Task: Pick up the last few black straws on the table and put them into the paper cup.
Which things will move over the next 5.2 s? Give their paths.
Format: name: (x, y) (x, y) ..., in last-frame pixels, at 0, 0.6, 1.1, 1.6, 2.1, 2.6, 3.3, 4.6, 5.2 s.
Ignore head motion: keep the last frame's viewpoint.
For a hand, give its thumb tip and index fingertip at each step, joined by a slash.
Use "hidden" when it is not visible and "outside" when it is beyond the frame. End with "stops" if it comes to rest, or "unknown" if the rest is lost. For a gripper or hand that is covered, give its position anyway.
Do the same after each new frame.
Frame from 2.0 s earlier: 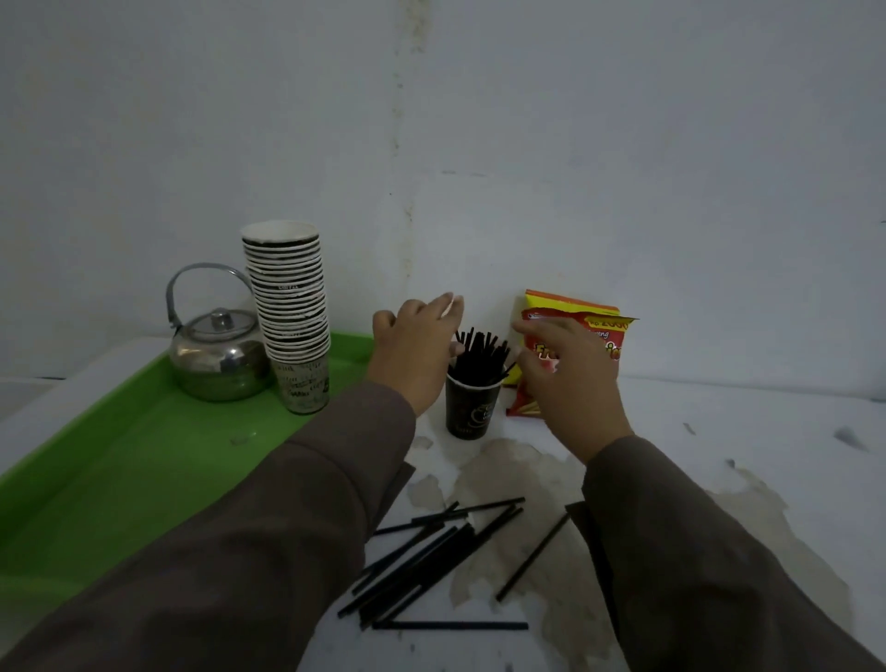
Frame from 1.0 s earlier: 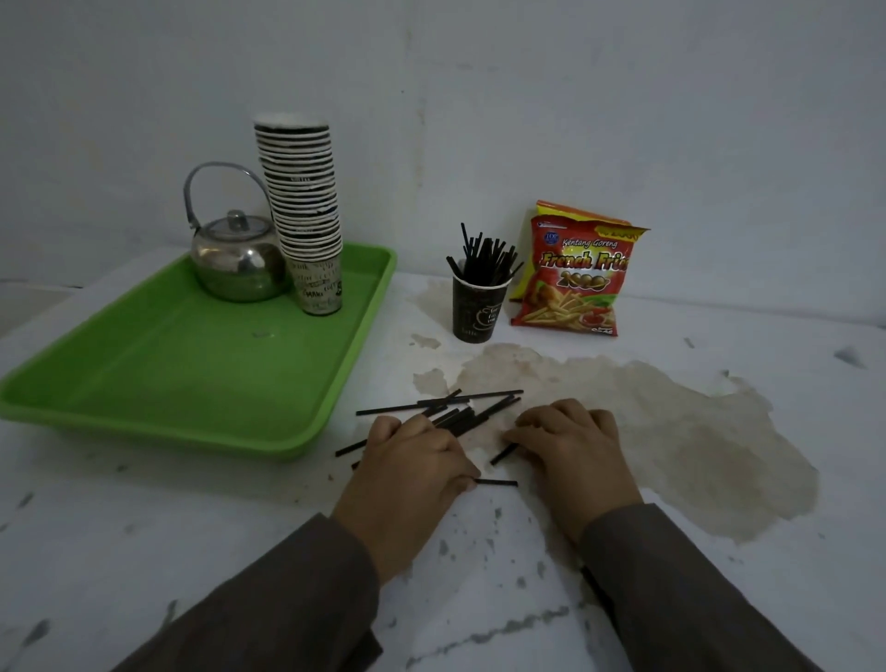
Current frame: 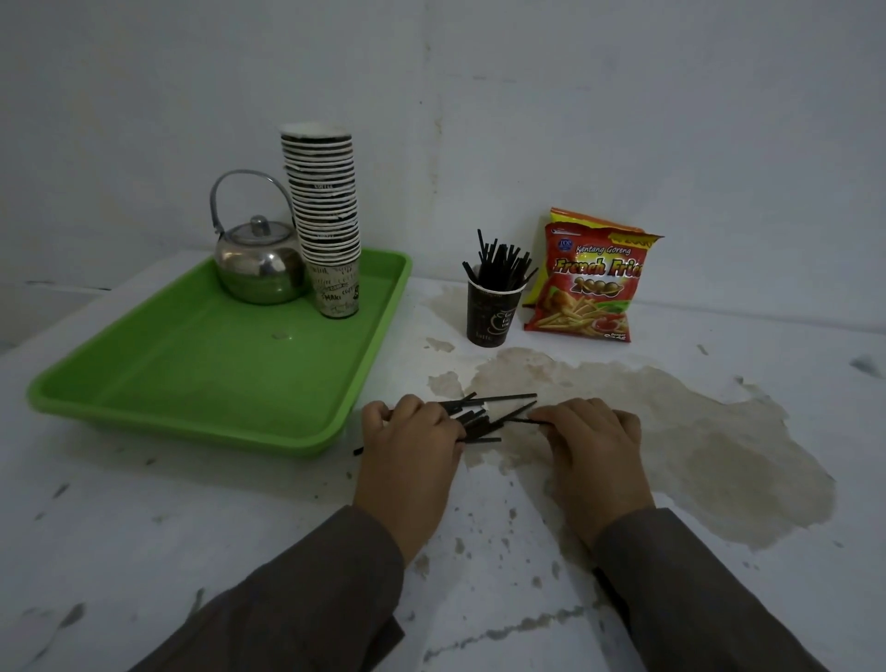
bunch of black straws: (451, 423) (453, 406) (472, 392) (468, 384) (453, 356) (477, 344) (511, 178) (494, 254) hidden
small bunch of black straws: (550, 424) (571, 412) (536, 414) (501, 416) (524, 392) (540, 335) (540, 208) (508, 251) hidden
left hand: (453, 450)/(455, 449) (433, 403)/(439, 406) (459, 401)/(470, 372) (458, 394)/(471, 383) (451, 368)/(461, 357) (485, 343)/(494, 346) (514, 188)/(511, 181) (506, 250)/(512, 248) (482, 222)/(503, 222)
right hand: (551, 435)/(532, 421) (564, 414)/(549, 405) (458, 453)/(446, 446) (485, 452)/(474, 435) (526, 401)/(517, 394) (531, 335)/(531, 337) (530, 207)/(535, 206) (515, 205)/(501, 191) (526, 230)/(512, 214)

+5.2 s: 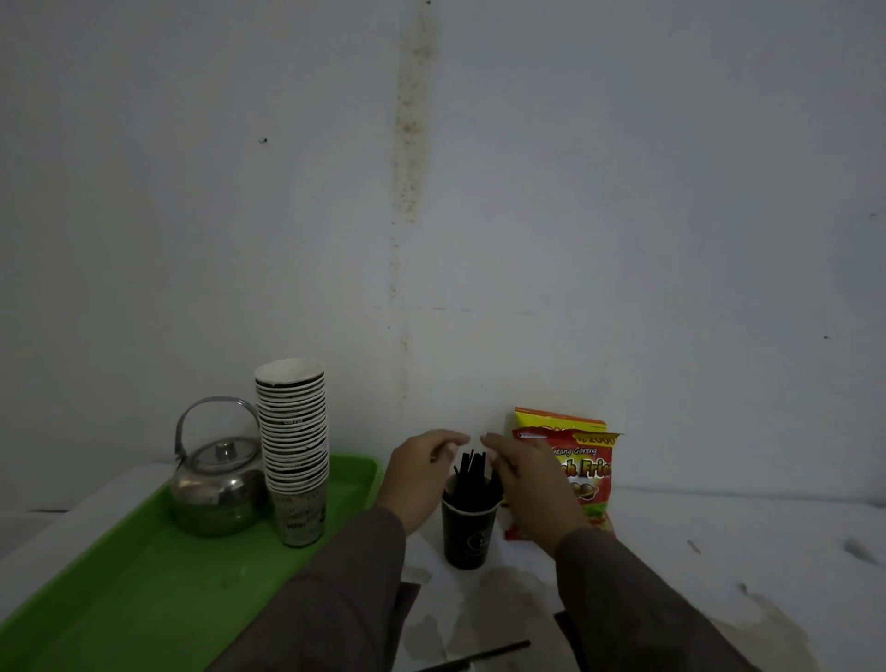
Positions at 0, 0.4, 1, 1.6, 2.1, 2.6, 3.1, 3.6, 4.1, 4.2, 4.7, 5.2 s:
pair of black straws: outside outside outside outside outside outside (437, 483) (457, 469) (456, 474) (458, 472) hidden hidden
pair of black straws: outside outside outside outside outside outside (553, 491) (481, 457) (479, 481) (479, 481) hidden hidden
left hand: (450, 441)/(469, 438) (441, 440)/(440, 416) (430, 464)/(436, 437) outside outside/(430, 664) outside/(438, 670) (444, 472)/(444, 456) (465, 466)/(455, 459) (465, 471)/(458, 421) (461, 470)/(459, 414) (456, 463)/(470, 431) (434, 545)/(452, 536)
right hand: (492, 448)/(478, 429) (523, 453)/(515, 421) (519, 486)/(504, 459) outside outside outside (526, 489)/(524, 490) (472, 472)/(481, 469) (465, 481)/(497, 406) (462, 478)/(499, 403) (465, 471)/(492, 411) (502, 546)/(503, 500)

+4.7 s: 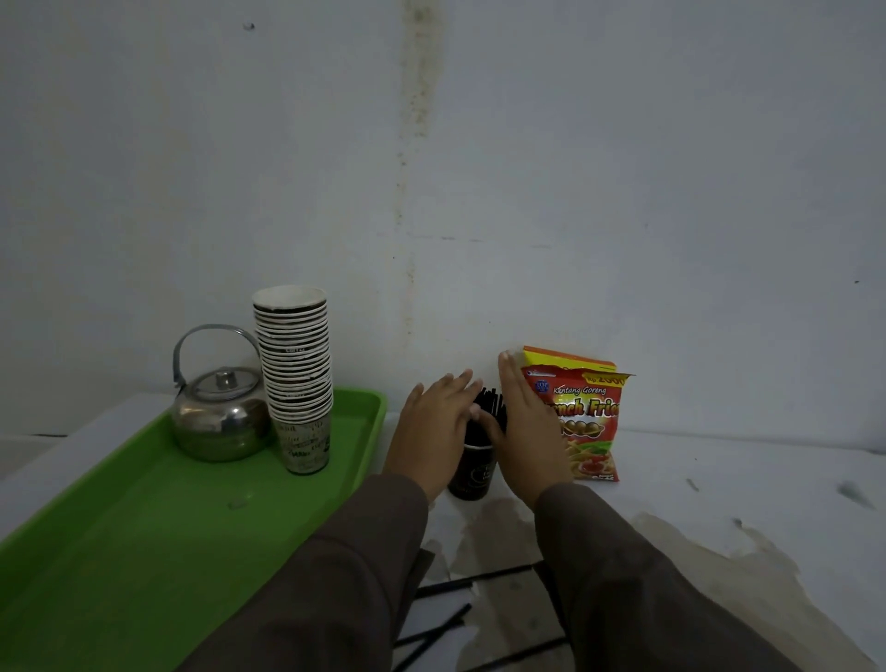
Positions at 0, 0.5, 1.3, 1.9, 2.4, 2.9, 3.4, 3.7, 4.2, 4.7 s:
pair of black straws: (429, 635) (429, 635) (417, 646) (425, 624) (413, 593) (418, 614) (429, 553) (453, 393) (468, 366) (470, 401)
pair of black straws: (464, 582) (464, 582) (464, 582) (464, 582) (441, 590) (462, 591) (497, 595) (539, 419) (510, 362) (481, 404)
single black straw: (521, 654) (521, 654) (503, 667) (513, 611) (501, 614) (489, 616) stops
left hand: (465, 398)/(480, 367) (442, 475)/(461, 467) (417, 623)/(431, 627) (427, 601)/(438, 604) (420, 583)/(426, 591) (436, 595)/(435, 585) (443, 530)/(436, 496) (458, 384)/(460, 366) (476, 352)/(474, 343) (471, 404)/(473, 366)
right hand: (473, 407)/(504, 347) (511, 478)/(514, 435) outside (516, 605)/(494, 596) (452, 618)/(433, 582) (471, 621)/(464, 603) (513, 588)/(497, 589) (538, 421)/(519, 399) (496, 367)/(491, 361) (472, 409)/(477, 395)

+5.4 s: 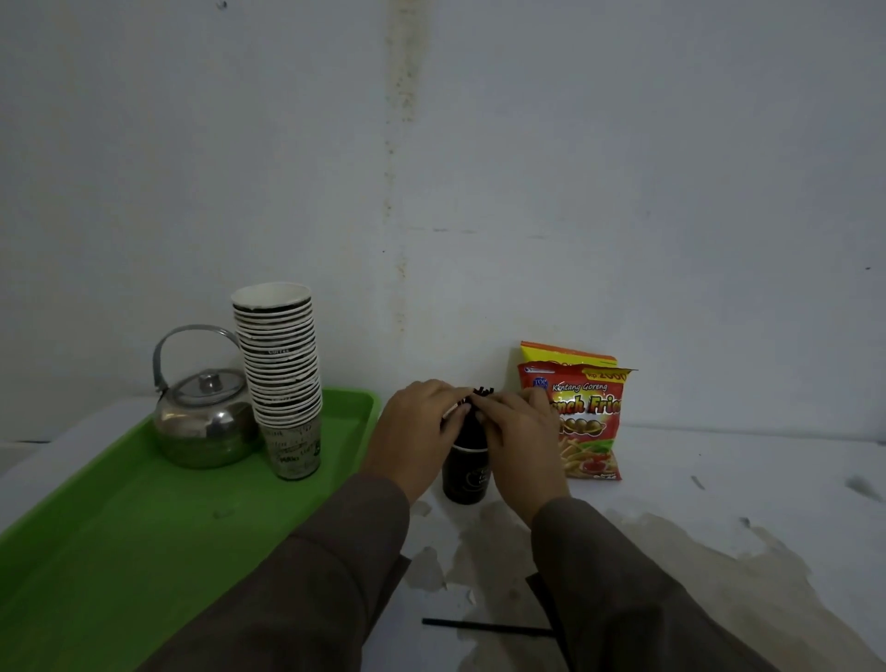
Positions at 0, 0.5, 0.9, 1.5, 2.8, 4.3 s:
dark paper cup: (467, 471) (467, 471) (467, 471) (467, 471) (466, 464) (455, 435)
single black straw: (491, 628) (491, 628) (491, 628) (467, 628) (475, 413) hidden
left hand: (465, 403)/(472, 384) (449, 402)/(462, 369) (442, 604)/(467, 567) (453, 605)/(467, 575) (489, 447)/(434, 379) (457, 427)/(444, 391)
right hand: (483, 411)/(475, 391) (510, 400)/(511, 349) (502, 616)/(485, 593) (489, 655)/(480, 644) (487, 408)/(485, 389) (446, 416)/(459, 387)

